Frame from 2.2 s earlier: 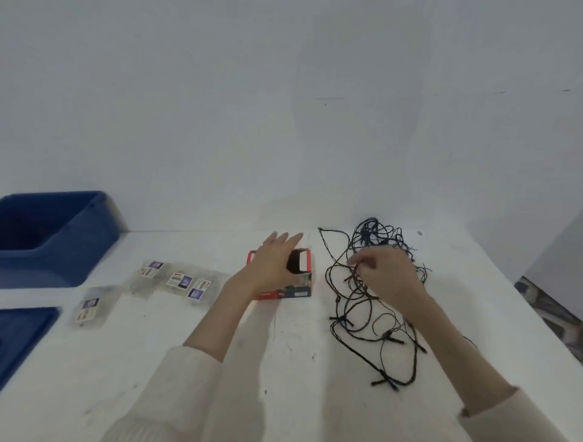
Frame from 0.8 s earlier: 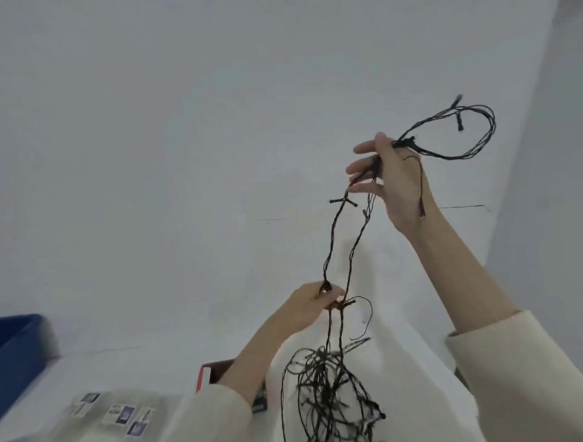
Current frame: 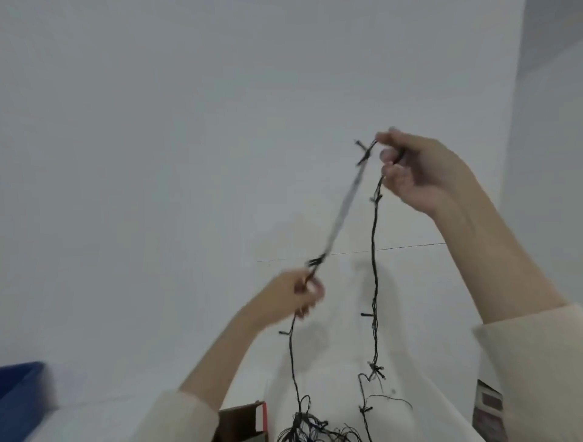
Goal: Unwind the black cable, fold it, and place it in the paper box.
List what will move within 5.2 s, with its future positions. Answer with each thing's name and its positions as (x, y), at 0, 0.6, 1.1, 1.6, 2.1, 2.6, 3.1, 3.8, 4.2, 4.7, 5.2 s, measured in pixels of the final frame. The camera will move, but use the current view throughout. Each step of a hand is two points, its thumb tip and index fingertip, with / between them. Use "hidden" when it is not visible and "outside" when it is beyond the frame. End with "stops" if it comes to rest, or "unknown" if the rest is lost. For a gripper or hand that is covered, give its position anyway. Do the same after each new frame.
black string-light cable: (342, 273) (333, 265) (316, 284) (338, 315) (348, 288) (349, 294) (324, 312) (339, 293) (340, 273) (335, 289) (338, 343)
left hand: (320, 294)/(321, 292) (320, 225)/(318, 214) (320, 126)/(336, 135) (333, 266)/(331, 247) (298, 392)/(309, 390) (331, 288)/(339, 297) (341, 206)/(354, 208) (326, 312)/(325, 300) (320, 358)/(328, 356) (319, 300)/(330, 310) (333, 211)/(337, 225)
right hand: (388, 129)/(379, 139) (371, 152)/(371, 168) (301, 221)/(312, 247) (326, 190)/(326, 208) (368, 138)/(358, 158) (358, 166)/(353, 188) (305, 263)/(326, 273) (325, 208)/(324, 226) (332, 187)/(330, 206) (341, 191)/(340, 211) (342, 254)/(330, 230)

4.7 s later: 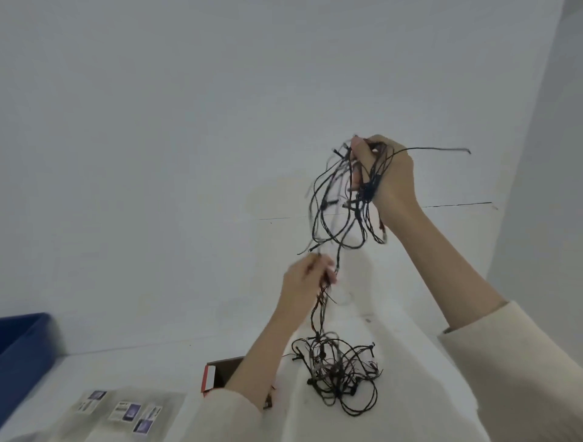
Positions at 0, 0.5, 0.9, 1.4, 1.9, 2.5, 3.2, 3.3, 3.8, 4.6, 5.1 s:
black string-light cable: (342, 246) (343, 299) (338, 286) (361, 297) (353, 312) (335, 311) (322, 319) (316, 320) (295, 305) (319, 308) (319, 309)
left hand: (324, 257)/(335, 267) (344, 160)/(348, 176) (330, 222)/(328, 215) (338, 244)/(325, 256) (332, 204)/(334, 223) (344, 198)/(342, 208) (340, 197)/(344, 204) (323, 187)/(328, 195) (264, 174)/(271, 179) (333, 237)/(329, 248) (328, 212)/(328, 227)
right hand: (354, 138)/(352, 160) (351, 208)/(339, 183) (360, 144)/(370, 161) (356, 193)/(354, 199) (366, 205)/(360, 206) (364, 197)/(356, 201) (345, 187)/(320, 168) (355, 210)/(331, 200) (381, 267)/(391, 269) (399, 164)/(390, 173) (373, 237)/(377, 227)

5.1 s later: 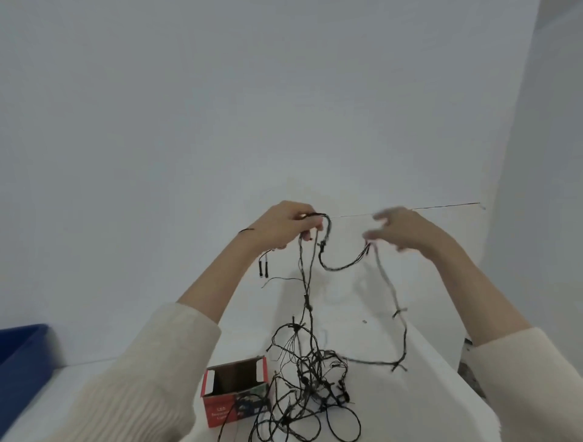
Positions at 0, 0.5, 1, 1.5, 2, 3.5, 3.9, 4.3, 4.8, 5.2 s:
black string-light cable: (314, 310) (320, 286) (315, 235) (295, 253) (316, 256) (317, 212) (321, 249) (342, 216) (323, 222) (300, 204)
left hand: (320, 217)/(320, 231) (312, 171)/(318, 179) (313, 180)/(315, 188) (328, 119)/(326, 130) (308, 210)/(304, 216) (285, 204)/(272, 214) (311, 129)/(319, 138) (211, 88)/(223, 89) (160, 156)/(167, 151) (134, 162)/(142, 151)
right hand: (364, 239)/(368, 230) (328, 144)/(332, 156) (361, 32)/(358, 47) (319, 142)/(315, 117) (362, 104)/(358, 113) (419, 119)/(410, 127) (312, 199)/(319, 163) (317, 188)/(313, 201) (327, 190)/(330, 193) (347, 204)/(364, 201)

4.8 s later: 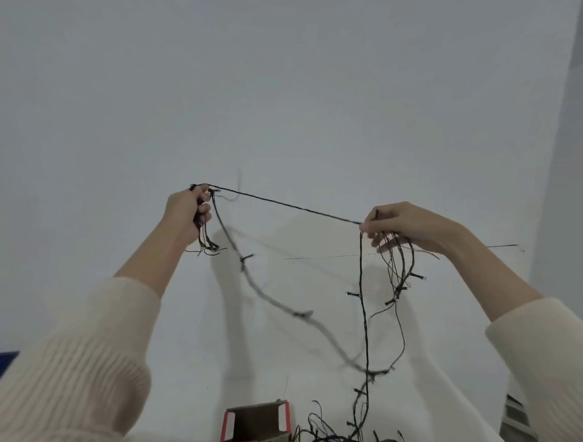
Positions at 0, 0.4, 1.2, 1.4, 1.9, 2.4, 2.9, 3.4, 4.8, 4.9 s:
black string-light cable: (355, 264) (333, 244) (316, 266) (340, 262) (337, 262) (329, 272) (300, 258) (292, 257) (316, 191) (309, 184)
left hand: (200, 193)/(208, 189) (176, 198)/(185, 189) (297, 126)/(310, 131) (252, 120)/(262, 124) (182, 181)/(193, 175) (157, 203)/(166, 195) (284, 127)/(296, 130) (152, 205)/(165, 206) (345, 189)/(327, 176) (325, 196)/(326, 200)
right hand: (360, 232)/(363, 235) (381, 247)/(399, 245) (308, 250)/(301, 240) (344, 281)/(337, 276) (377, 280)/(381, 275) (393, 238)/(402, 237) (275, 307)/(289, 262) (353, 258)/(343, 255) (317, 41)/(313, 37) (327, 37)/(325, 34)

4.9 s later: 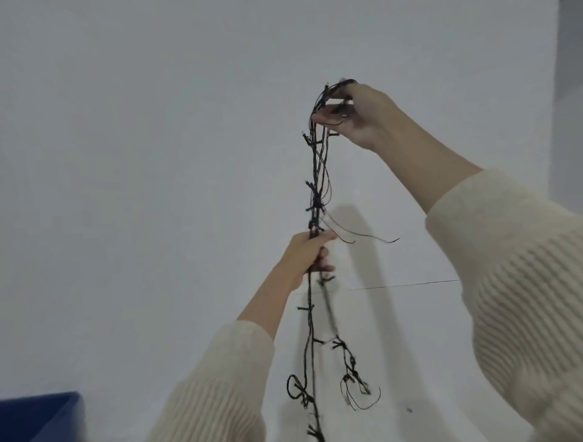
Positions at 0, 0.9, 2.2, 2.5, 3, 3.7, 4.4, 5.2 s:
black string-light cable: (319, 223) (289, 301) (267, 380) (246, 397) (229, 402) (220, 412) outside outside
left hand: (334, 234)/(334, 238) (278, 231)/(281, 237) (251, 358)/(245, 329) (281, 357)/(269, 332) (270, 421)/(262, 425) (232, 381)/(234, 388) outside outside
right hand: (332, 96)/(330, 94) (374, 328)/(364, 314) (288, 346)/(286, 341) (267, 362)/(246, 362) (275, 378)/(271, 385) (240, 420)/(229, 414) outside outside

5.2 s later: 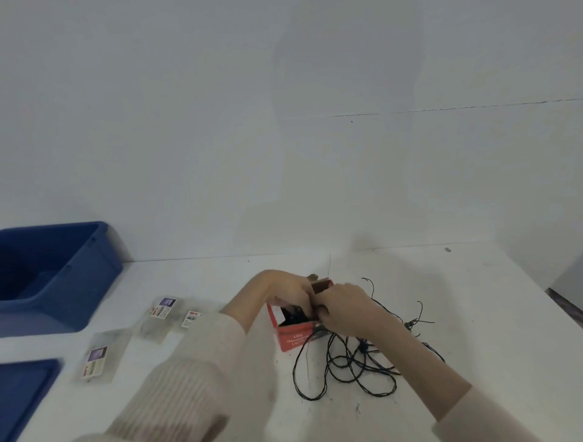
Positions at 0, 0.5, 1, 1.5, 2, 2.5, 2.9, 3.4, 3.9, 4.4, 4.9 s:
black string-light cable: (296, 314) (293, 311) (320, 315) (311, 299) (317, 326) stops
black string-light cable: (360, 355) (360, 355) (360, 355) (374, 356) (399, 375) hidden hidden hidden hidden hidden (566, 157)
red paper box: (299, 324) (301, 329) (306, 324) (301, 310) stops
left hand: (310, 318)/(314, 320) (303, 311)/(306, 301) (302, 304)/(316, 309) (295, 291)/(299, 297) (376, 279)/(373, 254) (411, 134)/(426, 124) outside outside outside (320, 44)/(312, 86) outside/(377, 3)
right hand: (319, 302)/(314, 304) (300, 299)/(294, 299) (325, 290)/(304, 293) (367, 332)/(365, 309) (387, 281)/(381, 282) outside outside (524, 168)/(537, 192) (531, 33)/(521, 34) (496, 51)/(488, 52) (474, 82)/(460, 83)

